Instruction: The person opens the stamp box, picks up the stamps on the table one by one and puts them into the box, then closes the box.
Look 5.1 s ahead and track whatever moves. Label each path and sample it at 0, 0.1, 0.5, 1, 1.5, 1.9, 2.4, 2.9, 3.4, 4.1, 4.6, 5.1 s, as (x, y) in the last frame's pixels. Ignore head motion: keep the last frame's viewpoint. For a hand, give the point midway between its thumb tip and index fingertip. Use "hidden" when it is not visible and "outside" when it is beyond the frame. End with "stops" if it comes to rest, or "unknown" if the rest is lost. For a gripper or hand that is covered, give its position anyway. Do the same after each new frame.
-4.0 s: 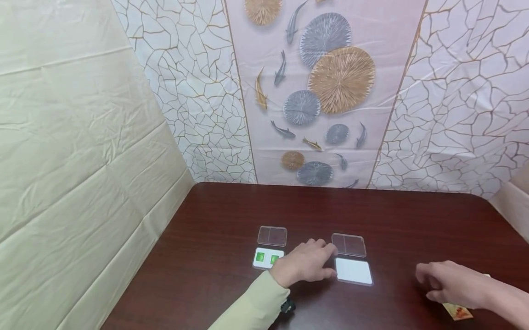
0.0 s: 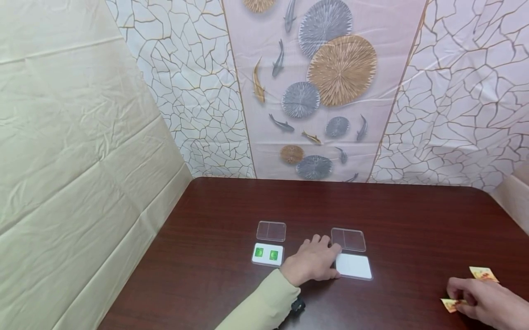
yellow and orange stamp: (453, 304) (451, 304) (449, 296) (446, 288) (432, 278) (423, 272) (408, 265) (389, 260) (377, 257) (354, 265) (349, 265) (345, 265)
right hand: (456, 301) (456, 301) (456, 292) (447, 281) (433, 272) (423, 266) (405, 256) (389, 252) (378, 251) (357, 258) (352, 257) (349, 257)

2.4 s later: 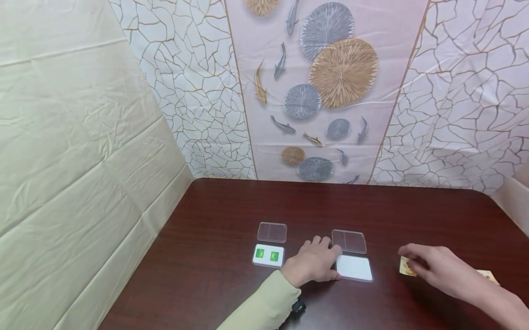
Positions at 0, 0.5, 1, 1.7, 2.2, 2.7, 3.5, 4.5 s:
yellow and orange stamp: (408, 267) (390, 262) (377, 259) (355, 266) (350, 266) (345, 266) stops
right hand: (406, 257) (389, 254) (379, 252) (358, 259) (353, 259) (350, 259) (351, 257) (370, 252)

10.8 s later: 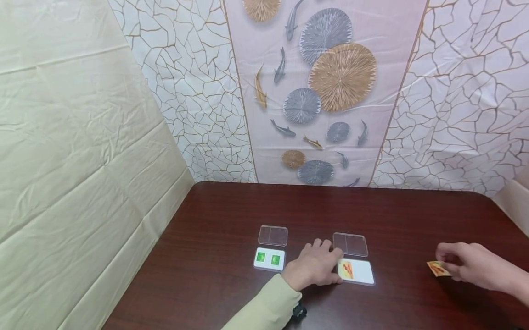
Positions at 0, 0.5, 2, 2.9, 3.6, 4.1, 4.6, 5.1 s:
yellow and orange stamp: (439, 269) (425, 268) (381, 264) (365, 268) (362, 270) stops
left hand: (346, 268) (346, 268) (346, 268) (347, 268) (346, 268) (346, 268) (347, 266) (350, 255)
right hand: (447, 265) (431, 263) (385, 259) (370, 263) (370, 265) (370, 267) (372, 262) (368, 256)

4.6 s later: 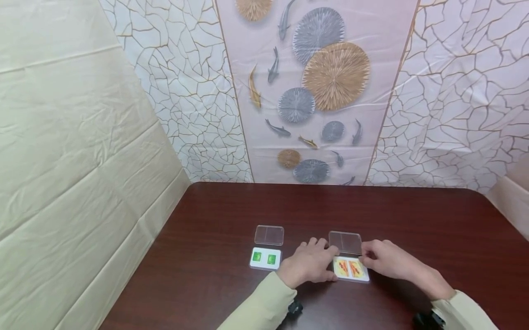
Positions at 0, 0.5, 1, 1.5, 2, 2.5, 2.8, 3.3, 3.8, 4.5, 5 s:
clear plastic box lid: (345, 242) (345, 242) (345, 242) (347, 242) (347, 243) (346, 243) (346, 242) (346, 242) (346, 243) (348, 253) (351, 266)
left hand: (343, 265) (345, 254) (346, 248) (345, 241) (344, 242) (346, 243) (344, 243) (343, 241) (342, 245) (347, 254) (349, 260)
right hand: (367, 260) (363, 254) (358, 248) (354, 243) (354, 243) (352, 244) (352, 245) (351, 246) (351, 248) (357, 258) (360, 263)

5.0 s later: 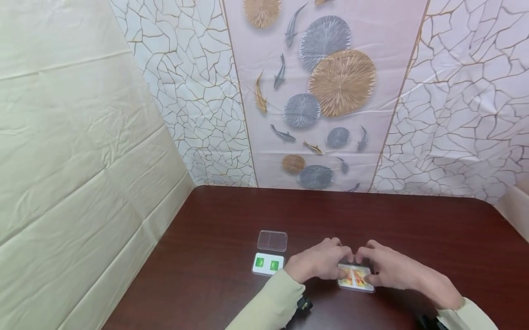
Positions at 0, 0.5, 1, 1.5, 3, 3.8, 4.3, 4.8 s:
left hand: (353, 267) (352, 273) (351, 276) (351, 277) (327, 266) (291, 249) (275, 241) (269, 238)
right hand: (364, 271) (364, 277) (363, 279) (363, 280) (348, 260) (320, 251) (307, 248) (298, 245)

